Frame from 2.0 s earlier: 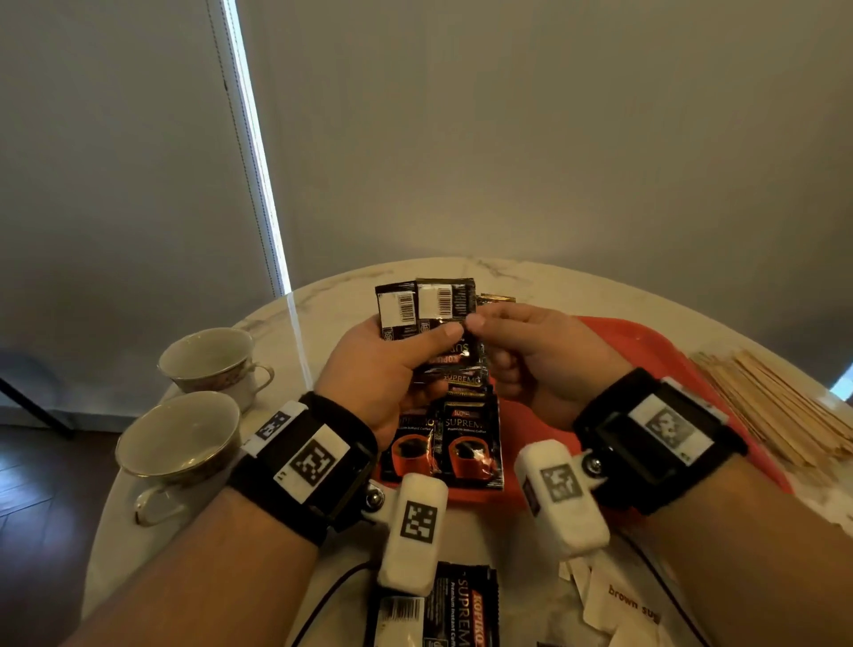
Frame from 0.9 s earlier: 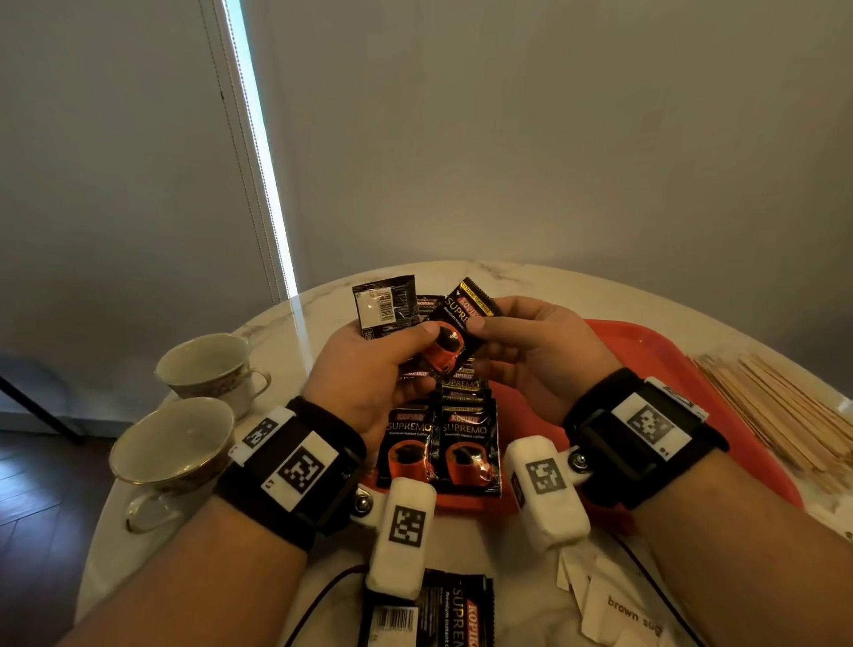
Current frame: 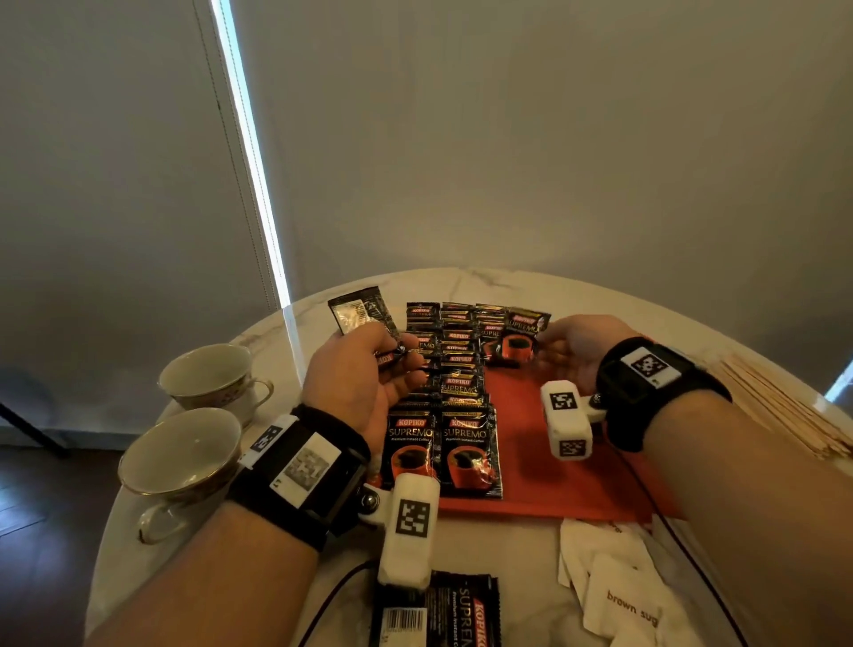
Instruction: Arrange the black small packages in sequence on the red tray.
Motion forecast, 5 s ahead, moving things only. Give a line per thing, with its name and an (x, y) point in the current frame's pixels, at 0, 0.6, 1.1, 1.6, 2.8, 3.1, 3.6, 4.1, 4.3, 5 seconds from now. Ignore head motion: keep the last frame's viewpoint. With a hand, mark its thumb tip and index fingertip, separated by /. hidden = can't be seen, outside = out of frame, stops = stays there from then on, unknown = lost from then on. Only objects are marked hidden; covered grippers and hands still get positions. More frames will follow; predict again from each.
black coffee sachet: (518, 339) (501, 351) (497, 354) (497, 354) (497, 354) hidden hidden hidden hidden hidden
black coffee sachet: (365, 321) (365, 317) (423, 313) (440, 319) (526, 351) (510, 361) (503, 371) (498, 366) (499, 364) (504, 370)
left hand: (393, 345)/(396, 328) (392, 343)/(394, 324) (421, 343)/(422, 327) (396, 333)/(408, 300) (407, 326)/(393, 289) (403, 330)/(389, 295) (399, 330)/(386, 297) (396, 329)/(385, 298) (395, 330)/(386, 300) (390, 328)/(386, 305)
right hand: (538, 344)/(539, 340) (519, 353)/(526, 361) (514, 311)/(512, 329) (472, 315)/(473, 301) (548, 363)/(545, 357) (536, 369)/(531, 363) (523, 365)/(529, 365) (504, 375)/(499, 383) (507, 368)/(500, 377) (522, 327)/(517, 315)

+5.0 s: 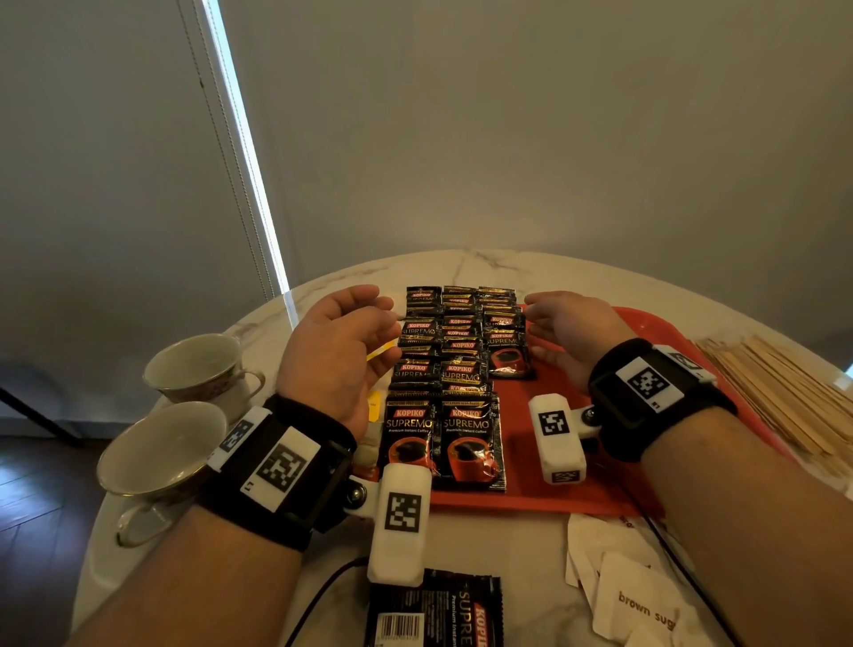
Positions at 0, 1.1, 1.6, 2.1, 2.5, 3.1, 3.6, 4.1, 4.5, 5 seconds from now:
bunch of black coffee sachets: (437, 615) (437, 615) (489, 590) (449, 556) (422, 522) (446, 405) (498, 329) (502, 282) (519, 276) (481, 285)
left hand: (384, 314)/(380, 289) outside/(451, 598) outside/(450, 595) outside/(418, 626) outside/(398, 495) outside/(376, 483) (418, 468)/(434, 430) (474, 254)/(518, 276) (456, 280)/(496, 288) (535, 311)/(523, 288)
right hand: (526, 310)/(521, 297) (433, 518)/(412, 487) outside/(451, 603) outside/(430, 593) outside/(383, 562) (451, 526)/(452, 440) (512, 398)/(522, 331) (513, 293)/(523, 254) (533, 273)/(518, 256) (505, 301)/(474, 298)

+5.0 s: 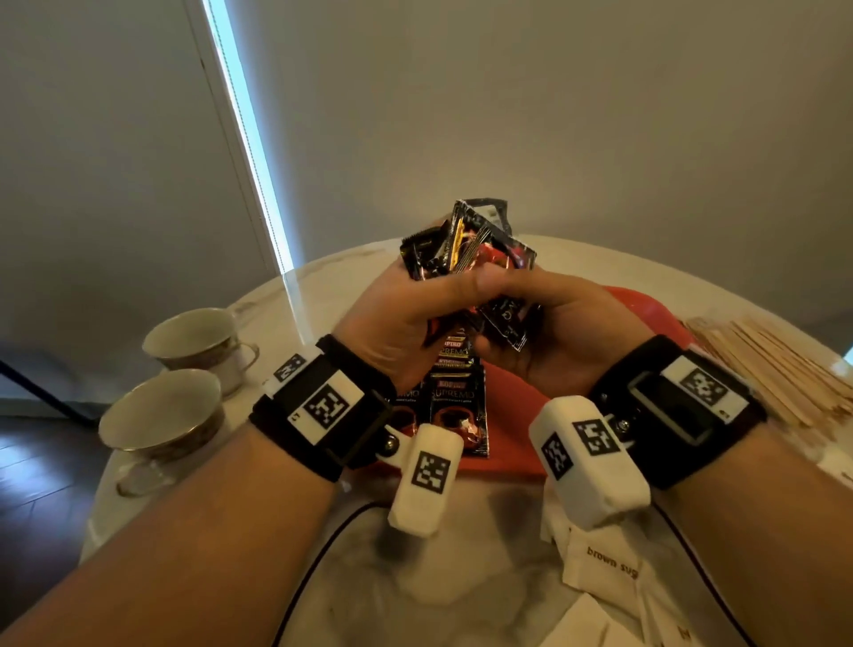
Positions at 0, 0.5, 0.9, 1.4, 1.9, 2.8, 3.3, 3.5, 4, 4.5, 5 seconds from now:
bunch of black coffee sachets: (473, 264) (451, 260) (413, 255) (410, 270) (427, 289) (385, 273) (370, 267) (373, 267) (415, 290) (411, 279) (405, 278)
black coffee sachet: hidden hidden (465, 286) (486, 301) (496, 314) (526, 317) (498, 338) (499, 343) (499, 352) stops
black coffee sachet: hidden hidden hidden (424, 260) (433, 285) (387, 263) (373, 256) (376, 258) (432, 285) (470, 298) (506, 299)
left hand: (511, 279)/(505, 260) (486, 264)/(496, 264) (447, 276)/(450, 268) (451, 290)/(445, 283) (467, 334)/(471, 301) (424, 298)/(414, 275) (413, 295)/(414, 277) (416, 296)/(419, 279) (465, 324)/(459, 306) (457, 306)/(463, 290) (447, 297)/(438, 284)
right hand: (486, 272)/(459, 272) (467, 280)/(434, 287) (473, 306)/(475, 280) (503, 296)/(500, 298) (511, 275)/(494, 282) (536, 326)/(537, 320) (510, 345)/(523, 352) (510, 345)/(522, 355) (494, 295)/(491, 309) (484, 310)/(486, 300) (525, 305)/(526, 291)

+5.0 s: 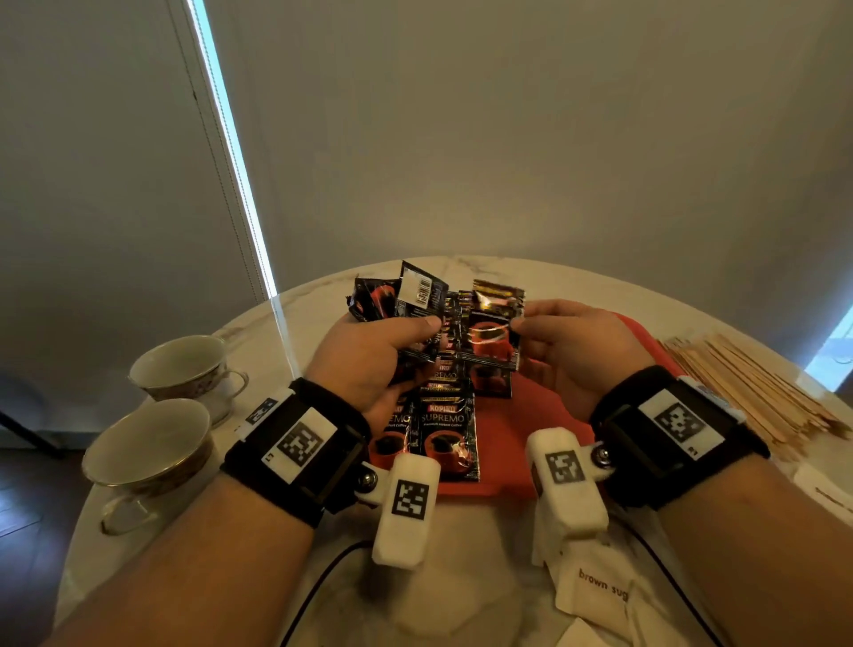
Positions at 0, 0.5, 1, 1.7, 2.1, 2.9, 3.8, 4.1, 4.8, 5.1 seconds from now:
bunch of black coffee sachets: (396, 306) (389, 302) (390, 303) (381, 298) (393, 307) (404, 325) (399, 317) (389, 308) (395, 312) (415, 320)
black coffee sachet: (493, 324) (493, 381) (492, 391) (479, 384) (486, 383) (486, 383) (486, 383) hidden hidden hidden
black coffee sachet: (418, 300) (408, 300) (411, 299) (400, 294) (415, 306) (464, 299) (485, 324) (499, 388) (492, 398) (492, 398)
black coffee sachet: hidden hidden hidden hidden hidden hidden (399, 300) (385, 297) (392, 302) (434, 318)
left hand: (436, 323)/(427, 310) (425, 316)/(415, 305) (427, 318)/(417, 304) (419, 313)/(410, 302) (433, 324)/(424, 308) (438, 289)/(449, 304) (433, 311)/(436, 313) (413, 311)/(422, 311) (418, 322)/(419, 317) (450, 342)/(446, 331)
right hand: (512, 329)/(512, 316) (513, 371)/(510, 372) (509, 354)/(510, 362) (493, 370)/(484, 397) (492, 364)/(483, 386) (492, 327)/(479, 299) (506, 323)/(509, 316) (518, 380)/(522, 377) (512, 363)/(505, 373) (488, 312)/(479, 328)

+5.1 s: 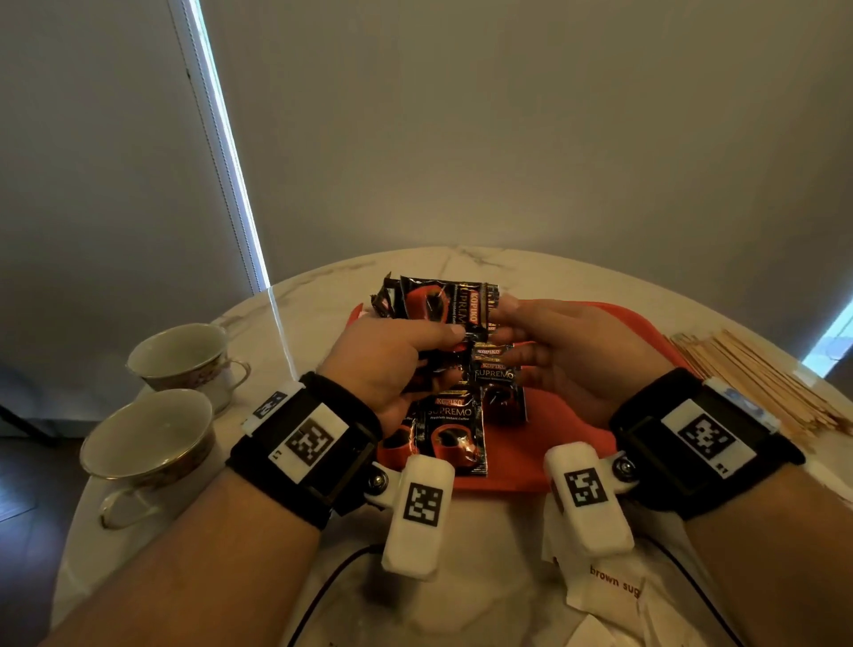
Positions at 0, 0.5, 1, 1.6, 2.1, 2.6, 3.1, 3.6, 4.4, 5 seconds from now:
bunch of black coffee sachets: (424, 311) (426, 310) (421, 310) (395, 298) (395, 299) (397, 299) (407, 311) (422, 330) (400, 314) (392, 313)
black coffee sachet: (449, 308) (490, 310) (491, 301) (503, 396) (508, 408) (506, 418) (506, 418) (506, 418) hidden hidden
black coffee sachet: hidden hidden hidden hidden hidden hidden (430, 317) (473, 323) (521, 423) (506, 433)
left hand: (459, 333)/(454, 322) (482, 336)/(481, 328) (473, 329)/(472, 323) (425, 308)/(418, 307) (423, 307)/(416, 306) (426, 310)/(418, 308) (436, 318)/(428, 315) (458, 318)/(463, 323) (430, 296)/(430, 302) (423, 294)/(426, 299)
right hand: (500, 303)/(488, 320) (519, 300)/(509, 299) (509, 314)/(513, 302) (529, 391)/(522, 380) (522, 357)/(521, 357) (524, 345)/(521, 341) (525, 336)/(522, 336) (498, 332)/(495, 328) (545, 419)/(544, 417) (531, 392)/(534, 407)

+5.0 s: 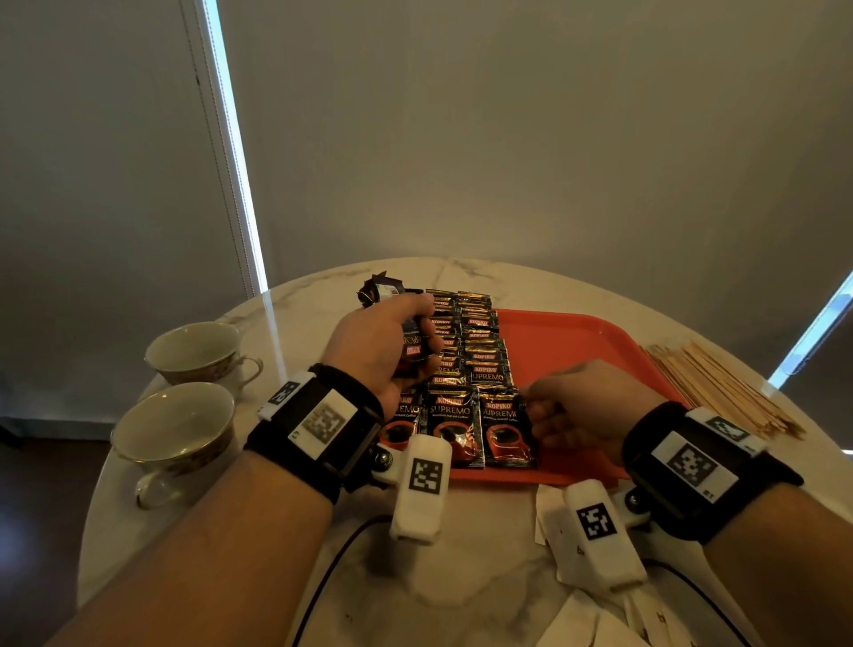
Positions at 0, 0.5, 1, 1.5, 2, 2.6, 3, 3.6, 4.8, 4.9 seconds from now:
bunch of black coffee sachets: (400, 317) (421, 335) (430, 335) (410, 316) (413, 315) (405, 314) (426, 332) (429, 337) (392, 329) (401, 334)
black coffee sachet: hidden hidden (462, 339) (471, 322) (507, 385) (506, 427) (506, 427) (506, 427) hidden hidden
black coffee sachet: hidden hidden hidden (404, 307) (408, 307) (399, 303) (429, 332) (471, 335) (501, 432) (502, 431)
left hand: (430, 301)/(431, 306) (439, 330)/(447, 322) (475, 329)/(474, 329) (451, 327)/(449, 321) (448, 318)/(453, 326) (438, 314)/(445, 322) (449, 332)/(460, 330) (477, 360)/(474, 331) (392, 302)/(402, 299) (400, 304)/(411, 303)
right hand: (524, 394)/(526, 408) (514, 354)/(512, 357) (483, 337)/(475, 325) (506, 340)/(490, 321) (529, 383)/(522, 372) (528, 401)/(528, 406) (515, 345)/(508, 351) (494, 317)/(492, 319) (460, 391)/(467, 392) (459, 379)/(466, 383)

